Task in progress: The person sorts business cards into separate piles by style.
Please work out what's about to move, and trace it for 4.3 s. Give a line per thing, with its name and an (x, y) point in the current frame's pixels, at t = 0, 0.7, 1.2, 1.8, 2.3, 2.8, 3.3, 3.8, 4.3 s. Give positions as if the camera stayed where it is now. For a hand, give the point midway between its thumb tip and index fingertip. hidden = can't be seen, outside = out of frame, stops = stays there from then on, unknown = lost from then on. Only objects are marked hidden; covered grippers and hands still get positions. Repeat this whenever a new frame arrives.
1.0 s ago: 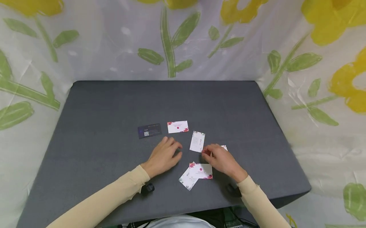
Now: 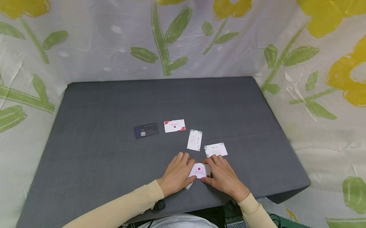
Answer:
white card with red flowers: (198, 170) (194, 144) (177, 118) (174, 125) stops
left hand: (191, 169) (180, 145) (164, 119) (160, 123) (161, 124) (162, 125) (162, 124) (166, 129) (166, 128)
right hand: (199, 170) (198, 139) (183, 114) (180, 121) (181, 122) (181, 123) (181, 123) (177, 126) (178, 124)

